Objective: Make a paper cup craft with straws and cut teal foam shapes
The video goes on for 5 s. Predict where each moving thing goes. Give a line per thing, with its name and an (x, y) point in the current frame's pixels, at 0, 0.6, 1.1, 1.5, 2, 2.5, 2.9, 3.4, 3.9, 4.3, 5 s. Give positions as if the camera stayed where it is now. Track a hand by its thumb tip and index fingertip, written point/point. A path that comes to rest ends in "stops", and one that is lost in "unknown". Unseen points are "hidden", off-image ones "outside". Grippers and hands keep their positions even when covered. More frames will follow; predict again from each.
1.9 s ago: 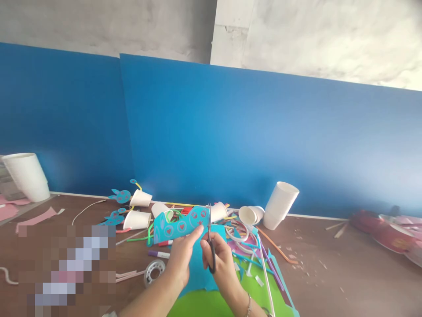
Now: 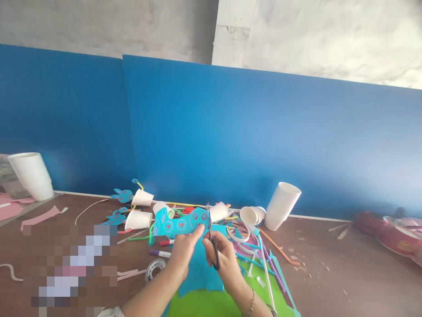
teal foam piece with red drawings: (181, 225) (180, 222) (176, 222) (178, 223) (178, 222) (178, 219) (178, 216) (178, 217) (178, 213) (182, 211) (182, 210)
left hand: (206, 223)/(207, 227) (204, 222)/(206, 225) (202, 222)/(202, 226) (205, 225)/(206, 224) (204, 224)/(205, 224) (204, 223)/(204, 219) (203, 222)/(203, 221) (203, 223)/(201, 218) (202, 223)/(201, 220) (202, 222)/(202, 224) (202, 223)/(202, 225)
right hand: (203, 237)/(206, 246) (203, 237)/(207, 247) (198, 243)/(201, 242) (202, 240)/(207, 236) (202, 240)/(207, 236) (202, 240)/(207, 236) (201, 240)/(207, 238) stops

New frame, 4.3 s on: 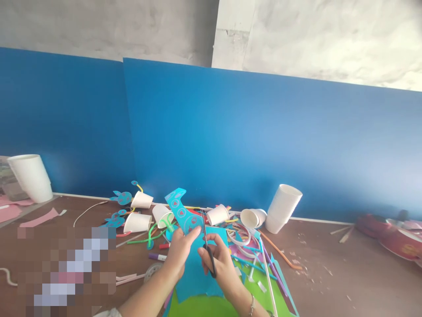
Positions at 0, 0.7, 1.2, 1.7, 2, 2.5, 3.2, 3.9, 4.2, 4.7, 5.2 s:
teal foam piece with red drawings: (181, 213) (182, 212) (182, 212) (185, 211) (186, 211) (186, 210) (187, 211) (190, 211) stops

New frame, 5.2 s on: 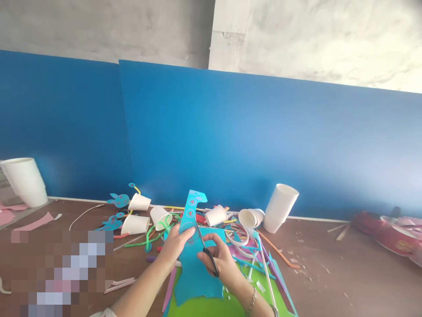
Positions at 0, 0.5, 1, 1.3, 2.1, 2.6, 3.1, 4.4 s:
teal foam piece with red drawings: (190, 213) (192, 215) (193, 216) (195, 218) (197, 219) (202, 214) (206, 217) (209, 223)
left hand: (197, 226)/(195, 228) (198, 229)/(196, 232) (199, 230)/(199, 229) (200, 232)/(200, 229) (200, 237)/(200, 229) (201, 226)/(202, 221) (204, 230)/(205, 225) (201, 228)/(202, 222)

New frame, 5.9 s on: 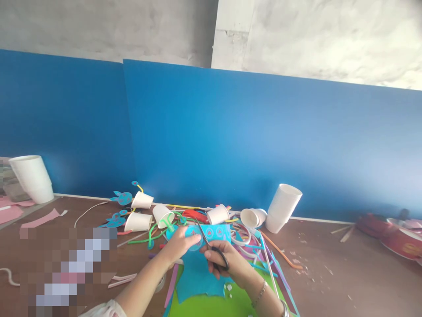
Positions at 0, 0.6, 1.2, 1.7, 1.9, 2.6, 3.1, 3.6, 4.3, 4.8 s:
teal foam piece with red drawings: (211, 233) (213, 235) (215, 233) (215, 235) (215, 234) (215, 234) (214, 236) (208, 269) (204, 286) (204, 286)

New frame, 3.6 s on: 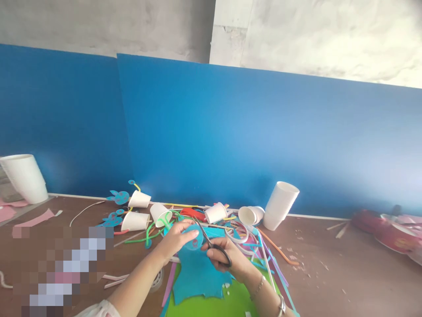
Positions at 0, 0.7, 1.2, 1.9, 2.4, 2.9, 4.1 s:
teal foam piece with red drawings: (206, 269) (201, 285) (201, 285) (201, 285) (201, 285) (201, 285) (204, 255)
teal oval foam face cutout: (193, 239) (193, 239) (192, 238) (192, 240) (192, 238) (191, 240) (192, 279)
left hand: (200, 231)/(201, 236) (201, 232)/(200, 235) (199, 230)/(200, 230) (201, 234)/(203, 233) (200, 229)/(199, 234) (200, 233)/(198, 235) (195, 262)/(201, 262)
right hand: (207, 253)/(203, 254) (206, 254)/(203, 255) (206, 254)/(203, 253) (205, 255)/(203, 256) (205, 252)/(202, 254) (204, 255)/(202, 256) (219, 259)/(210, 246)

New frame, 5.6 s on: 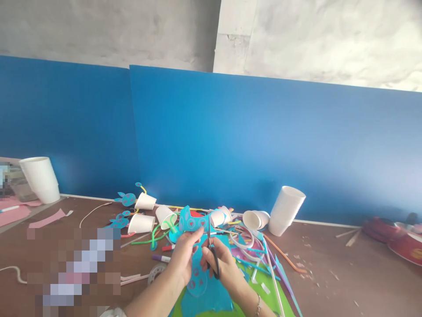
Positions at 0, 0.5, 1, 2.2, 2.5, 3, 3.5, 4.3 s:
left hand: (202, 226)/(199, 237) (202, 227)/(197, 238) (202, 227)/(198, 236) (208, 231)/(209, 249) (209, 231)/(209, 250) (209, 230)/(209, 249) (208, 232)/(206, 242) (210, 232)/(207, 249)

